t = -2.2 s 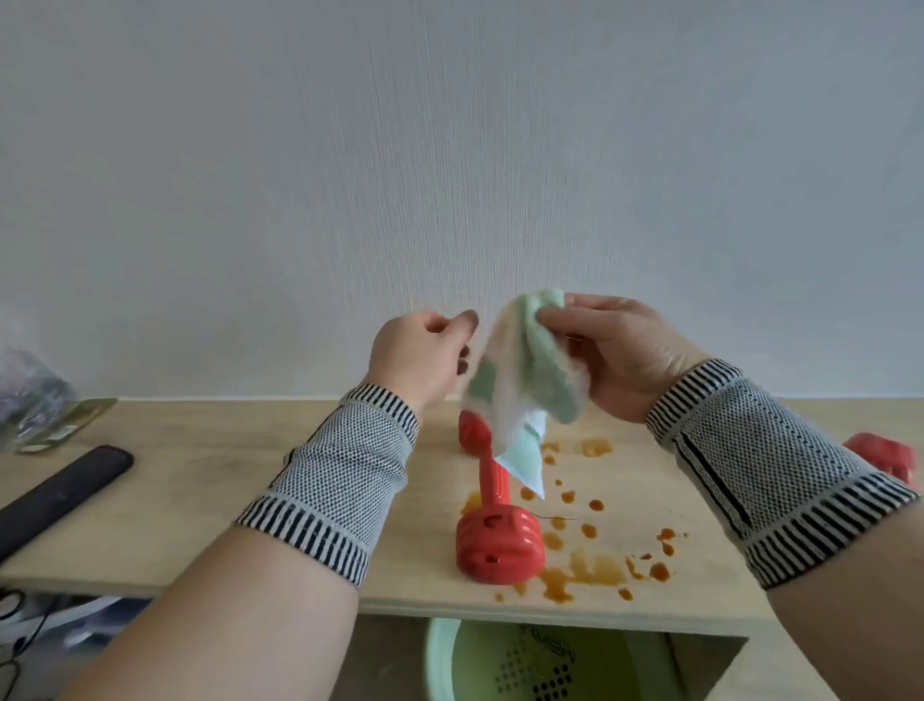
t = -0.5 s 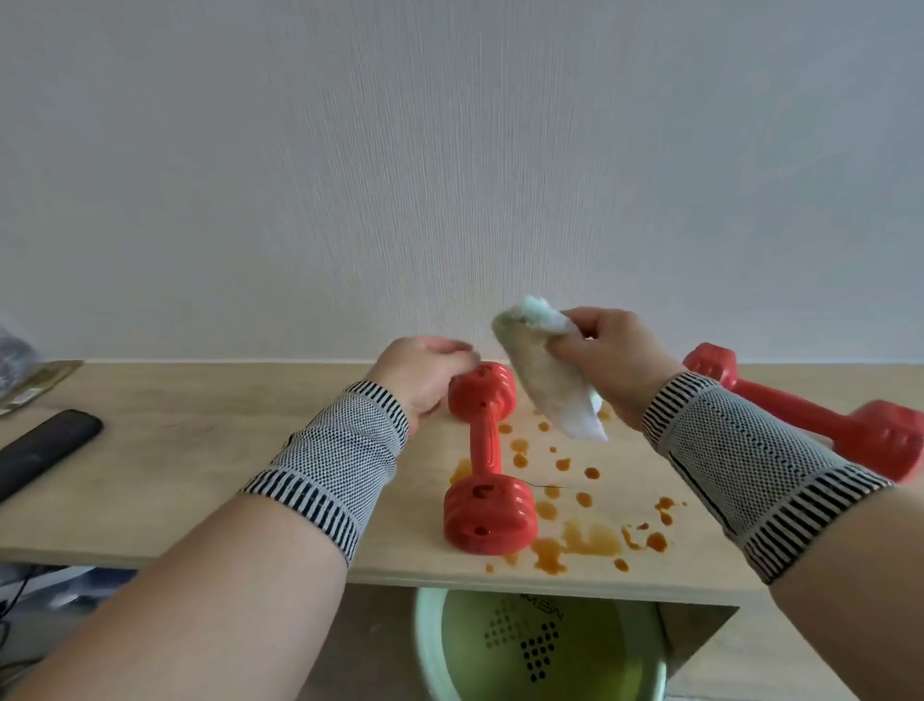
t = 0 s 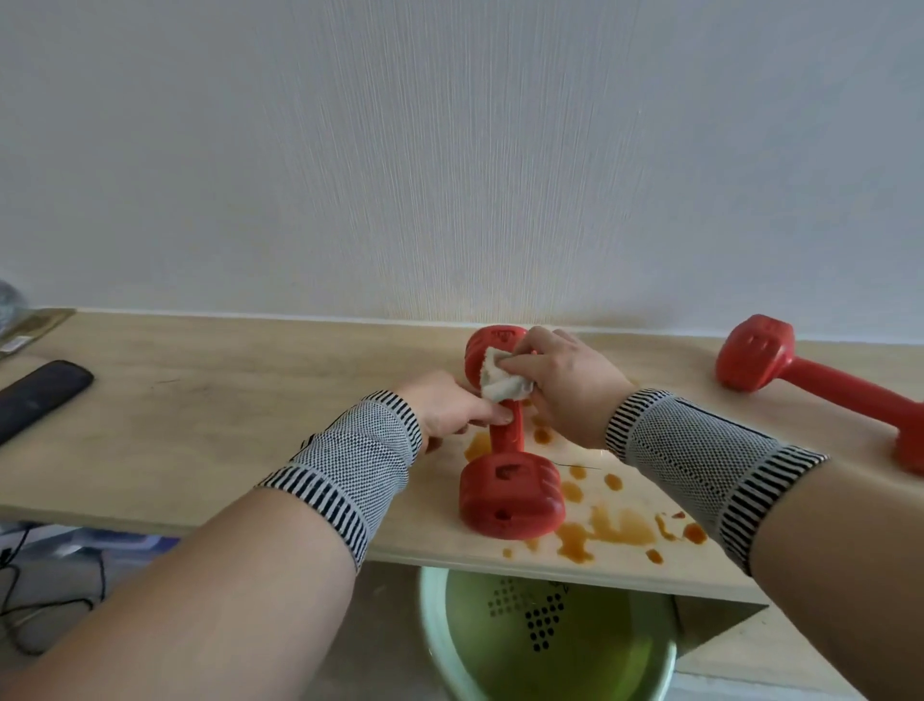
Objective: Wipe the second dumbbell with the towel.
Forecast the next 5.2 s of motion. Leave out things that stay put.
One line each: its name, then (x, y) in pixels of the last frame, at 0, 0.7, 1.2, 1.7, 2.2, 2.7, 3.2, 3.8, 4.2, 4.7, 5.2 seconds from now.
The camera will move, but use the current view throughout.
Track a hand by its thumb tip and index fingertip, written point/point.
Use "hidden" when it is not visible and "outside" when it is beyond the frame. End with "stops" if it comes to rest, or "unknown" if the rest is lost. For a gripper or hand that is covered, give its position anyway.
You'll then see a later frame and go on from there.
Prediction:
red dumbbell: (507, 426) (506, 434) (504, 433) (504, 433) (504, 432) (505, 431) (514, 424) (518, 425) (508, 425) (490, 415) (492, 422)
white and green towel: (505, 377) (520, 412) (511, 409) (508, 412) (507, 406) (577, 414) (520, 380) (515, 387) (509, 415) (504, 433) (515, 415)
left hand: (515, 414)/(498, 410) (499, 430)/(501, 423) (473, 411)/(490, 413) (482, 427)/(501, 415) (475, 426)/(495, 416) (527, 407)/(504, 416) (509, 410)/(517, 406) (484, 407)/(514, 405) (485, 397)/(501, 404) (478, 394)/(487, 404) (485, 400)/(501, 407)
right hand: (528, 395)/(492, 362) (521, 403)/(495, 406) (524, 398)/(491, 396) (524, 394)/(489, 397) (523, 387)/(486, 389) (586, 392)/(547, 384) (527, 378)/(502, 372) (524, 377)/(487, 366) (521, 400)/(481, 395) (525, 426)/(484, 425) (524, 403)/(492, 388)

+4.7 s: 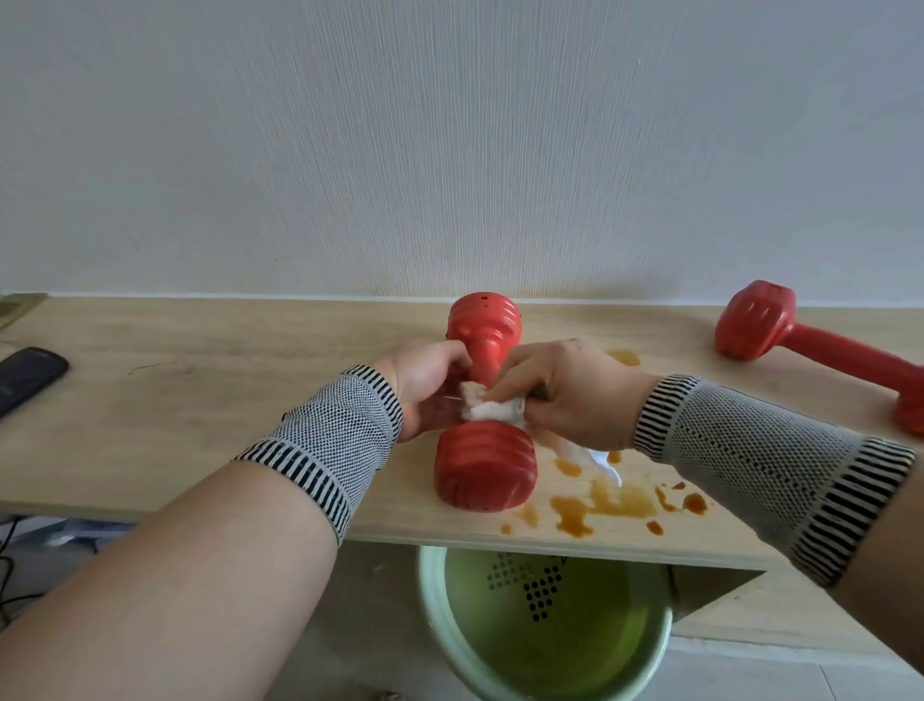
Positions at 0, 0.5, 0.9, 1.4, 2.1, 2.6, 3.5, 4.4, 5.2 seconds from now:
red dumbbell: (485, 390) (486, 398) (501, 397) (483, 397) (468, 396) (466, 395) (461, 399) (469, 392) (436, 312)
white and green towel: (500, 409) (511, 391) (517, 390) (510, 400) (557, 379) (509, 420) (504, 388) (548, 431) (689, 351)
left hand: (472, 370)/(482, 379) (479, 376)/(496, 382) (496, 379)/(508, 384) (473, 378)/(482, 380) (473, 372)/(472, 382) (465, 377)/(472, 384) (450, 379)/(465, 383) (484, 367)/(476, 379) (455, 285)/(458, 290)
right hand: (521, 401)/(479, 401) (520, 378)/(487, 364) (523, 388)/(492, 382) (512, 396)/(479, 390) (529, 348)/(503, 336) (498, 412)/(463, 406) (486, 366)/(469, 372) (507, 414)/(502, 417) (692, 299)/(672, 286)

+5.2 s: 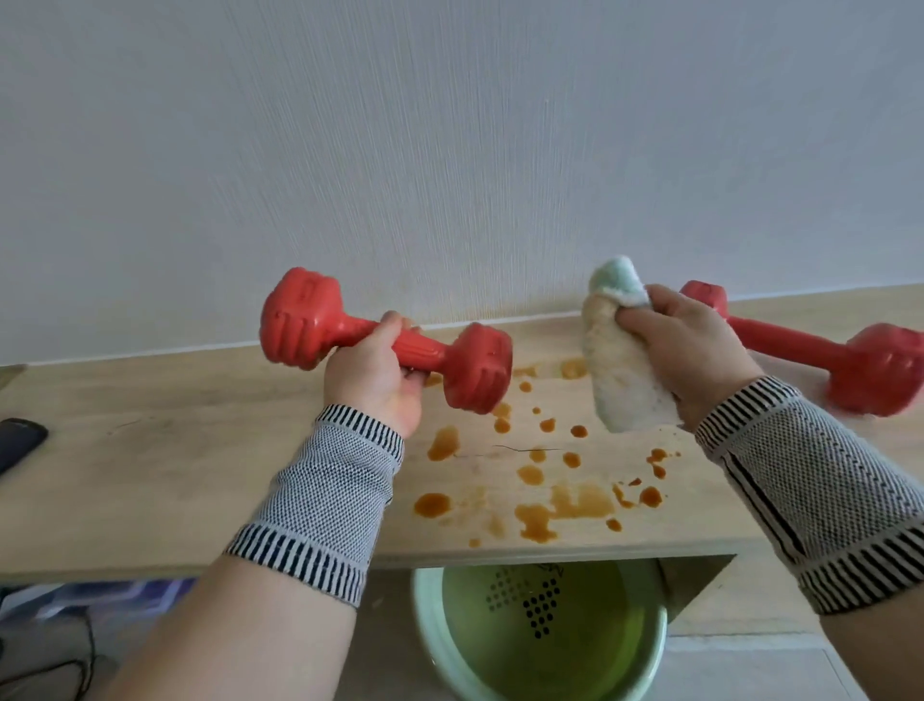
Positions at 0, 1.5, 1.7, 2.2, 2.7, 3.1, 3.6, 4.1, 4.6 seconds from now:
red dumbbell: (390, 343) (413, 335) (406, 335) (400, 336) (398, 337) (391, 333) (377, 333) (368, 339) (368, 340)
white and green towel: (621, 354) (491, 399) (495, 375) (494, 376) (530, 398) (529, 391) (475, 373) (468, 405) (464, 388)
left hand: (405, 316)/(408, 321) (446, 283)/(432, 320) (436, 284)/(417, 321) (430, 294)/(410, 319) (435, 300)/(408, 323) (428, 294)/(406, 318) (408, 290)/(388, 312) (392, 299)/(381, 324) (392, 300)/(379, 323)
right hand: (616, 306)/(598, 297) (511, 384)/(470, 388) (502, 360)/(463, 368) (488, 362)/(456, 374) (484, 369)/(448, 390) (491, 361)/(458, 368) (486, 350)/(465, 373) (487, 381)/(459, 410) (481, 358)/(450, 382)

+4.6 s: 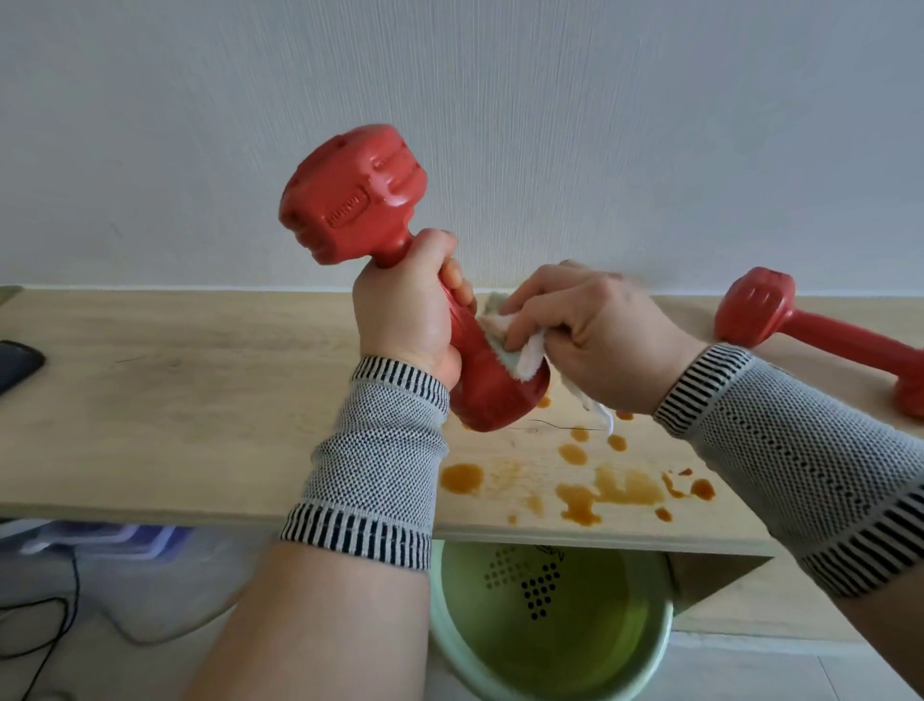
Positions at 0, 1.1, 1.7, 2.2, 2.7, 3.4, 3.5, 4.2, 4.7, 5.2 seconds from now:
red dumbbell: (424, 286) (439, 262) (432, 268) (416, 275) (415, 275) (440, 274) (454, 276) (435, 304) (437, 308) (419, 298)
white and green towel: (523, 351) (613, 315) (518, 303) (508, 322) (590, 329) (595, 357) (604, 354) (588, 343) (606, 376) (646, 373)
left hand: (454, 245)/(444, 266) (447, 232)/(446, 218) (451, 224)/(440, 226) (432, 225)/(427, 240) (425, 225)/(412, 231) (441, 222)/(431, 208) (457, 215)/(444, 208) (443, 235)/(437, 264) (445, 246)/(439, 271) (435, 235)/(431, 263)
right hand: (546, 321)/(508, 343) (599, 259)/(569, 257) (534, 296)/(509, 309) (523, 309)/(504, 327) (569, 272)/(533, 274) (600, 285)/(568, 294) (603, 287)/(575, 284) (560, 325)/(562, 324) (565, 318)/(570, 321) (614, 302)/(625, 258)

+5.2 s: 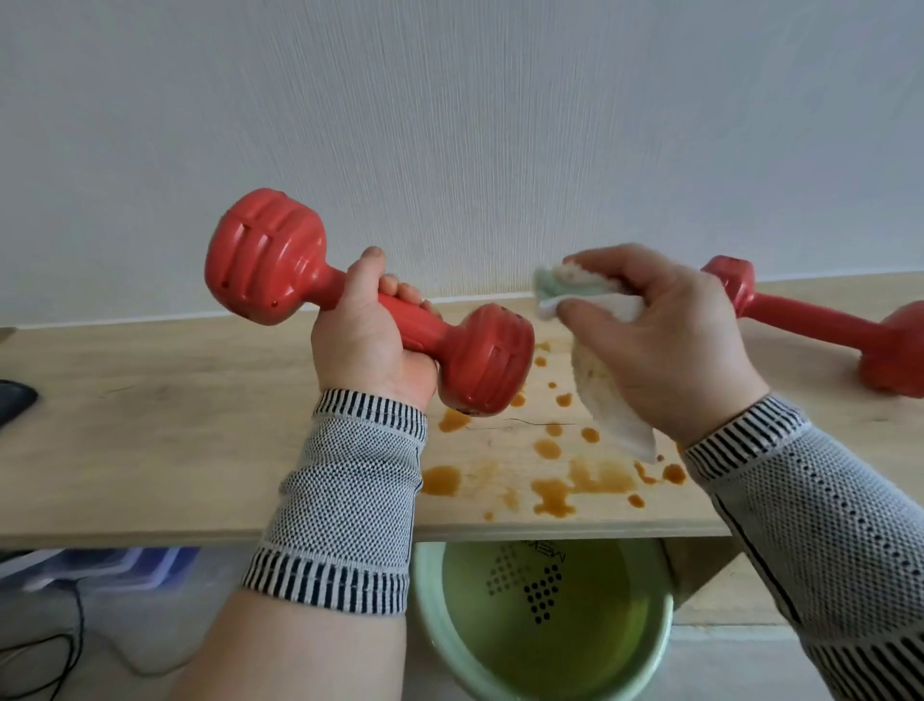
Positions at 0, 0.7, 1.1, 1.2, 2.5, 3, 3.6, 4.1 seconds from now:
red dumbbell: (378, 306) (383, 299) (375, 310) (385, 312) (370, 329) (366, 343) (382, 339) (361, 340)
white and green towel: (595, 361) (540, 351) (530, 363) (561, 375) (525, 363) (535, 377) (561, 381) (489, 394)
left hand: (390, 246)/(386, 272) (404, 245)/(395, 266) (395, 262)/(383, 278) (406, 264)/(394, 277) (381, 276)/(368, 294) (377, 287)/(362, 307) (393, 287)/(381, 305) (358, 279)/(369, 302)
right hand: (559, 296)/(565, 254) (509, 341)/(507, 342) (494, 357)/(504, 358) (509, 329)/(519, 334) (493, 356)/(498, 357) (483, 358)/(487, 356) (509, 335)/(509, 330) (471, 392)/(471, 384)

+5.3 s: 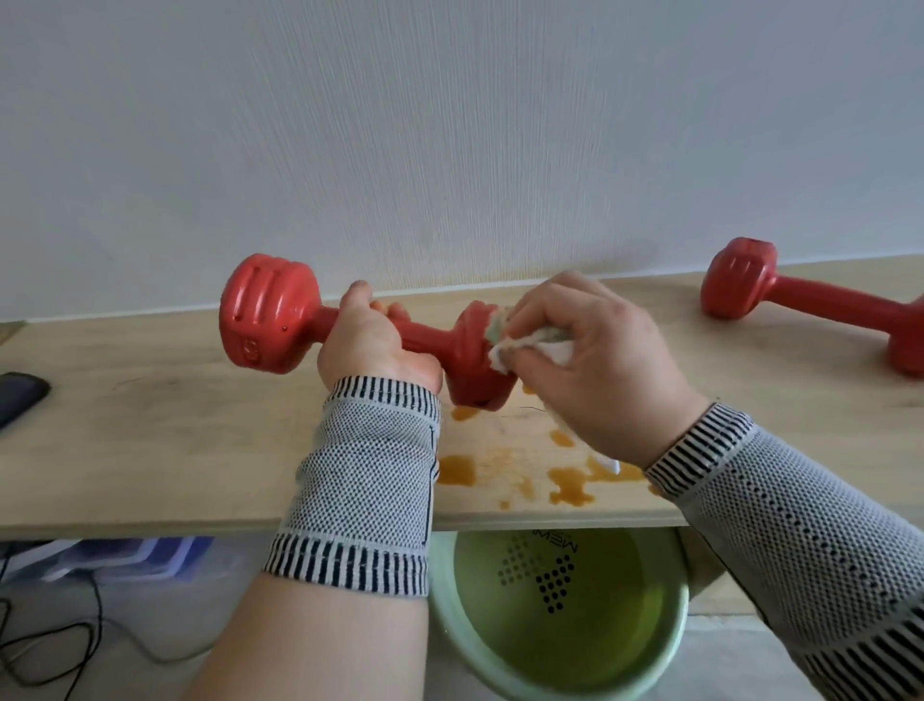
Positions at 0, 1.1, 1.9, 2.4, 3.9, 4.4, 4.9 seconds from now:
red dumbbell: (378, 331) (389, 309) (386, 319) (390, 317) (396, 332) (376, 317) (393, 305)
white and green towel: (528, 348) (621, 374) (557, 338) (576, 367) (586, 377) (606, 394) (583, 379)
left hand: (381, 279)/(384, 293) (358, 219)/(391, 256) (366, 245)/(372, 276) (379, 251)/(380, 282) (388, 270)/(383, 295) (353, 256)/(356, 281) (335, 212)/(403, 265)
right hand: (504, 348)/(512, 338) (575, 288)/(591, 293) (516, 326)/(523, 323) (515, 325)/(526, 323) (524, 313)/(535, 316) (546, 316)/(554, 325) (544, 294)/(564, 306)

